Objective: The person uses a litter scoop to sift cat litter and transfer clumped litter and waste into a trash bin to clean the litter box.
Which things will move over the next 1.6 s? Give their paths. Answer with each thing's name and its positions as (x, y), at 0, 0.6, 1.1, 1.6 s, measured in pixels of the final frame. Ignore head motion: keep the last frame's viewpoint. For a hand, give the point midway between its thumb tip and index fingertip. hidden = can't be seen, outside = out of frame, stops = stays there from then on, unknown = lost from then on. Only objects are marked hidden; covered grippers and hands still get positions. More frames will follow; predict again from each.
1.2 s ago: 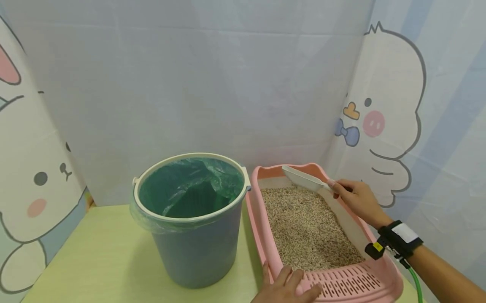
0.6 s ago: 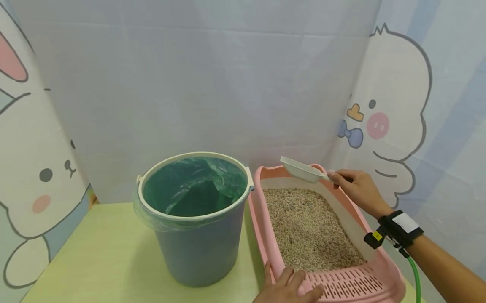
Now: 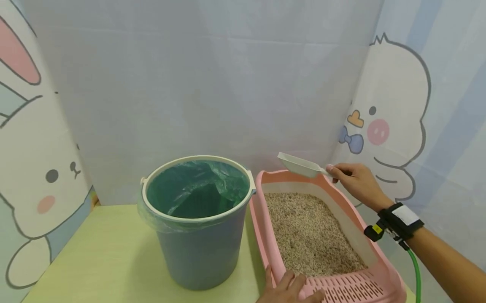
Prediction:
white slotted litter scoop: (304, 167) (257, 160) (209, 198) (205, 199)
left hand: outside (324, 302) (318, 291) (323, 295)
right hand: (332, 175) (288, 164) (234, 192) (231, 190)

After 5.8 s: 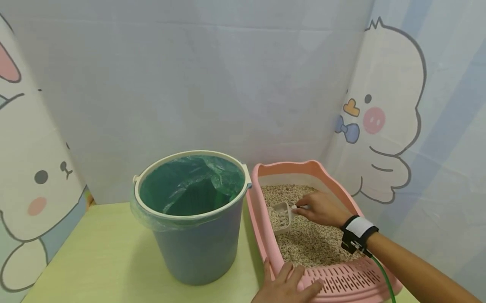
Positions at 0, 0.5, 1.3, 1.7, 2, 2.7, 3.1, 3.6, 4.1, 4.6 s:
white slotted litter scoop: (283, 215) (289, 207) (300, 191) (302, 179) (302, 182) (301, 187) (303, 182) (305, 181) (305, 172) (305, 158)
right hand: (298, 212) (311, 208) (324, 199) (324, 191) (325, 190) (329, 192) (333, 187) (333, 185) (332, 176) (333, 163)

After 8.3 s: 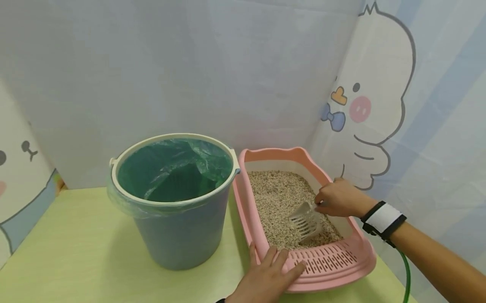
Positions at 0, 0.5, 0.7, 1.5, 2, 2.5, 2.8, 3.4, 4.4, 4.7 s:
white slotted litter scoop: (306, 221) (285, 222) (281, 223) (274, 217) (283, 203) (289, 186) (291, 179) (293, 170) (293, 167) (295, 164)
right hand: (321, 210) (300, 212) (296, 212) (291, 211) (307, 200) (315, 190) (315, 186) (318, 179) (323, 174) (325, 170)

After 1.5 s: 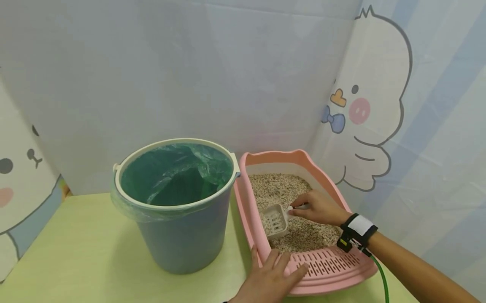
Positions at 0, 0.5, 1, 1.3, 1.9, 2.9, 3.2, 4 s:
white slotted litter scoop: (276, 220) (284, 205) (290, 188) (292, 181) (294, 172) (294, 169) (295, 166) (268, 145)
right hand: (292, 213) (308, 201) (316, 192) (316, 188) (319, 181) (323, 175) (325, 172) (299, 146)

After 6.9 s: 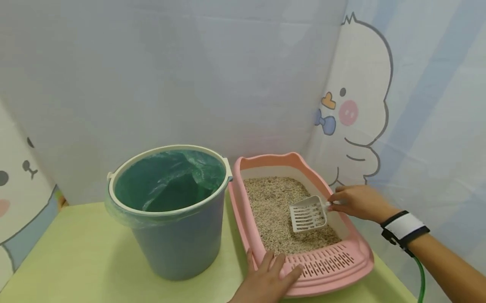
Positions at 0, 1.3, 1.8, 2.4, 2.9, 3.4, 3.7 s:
white slotted litter scoop: (311, 213) (302, 214) (301, 225) (299, 208) (297, 199) (300, 198) (304, 204)
left hand: (308, 286) (294, 288) (251, 262) (324, 298) (331, 290) (317, 288) (296, 287)
right hand: (331, 207) (328, 211) (328, 222) (324, 204) (321, 198) (326, 202) (334, 210)

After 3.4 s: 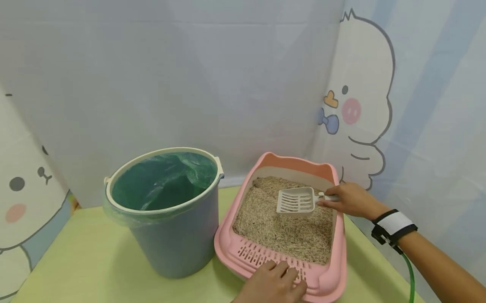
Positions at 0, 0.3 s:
left hand: (307, 293) (285, 290)
right hand: (327, 205) (333, 214)

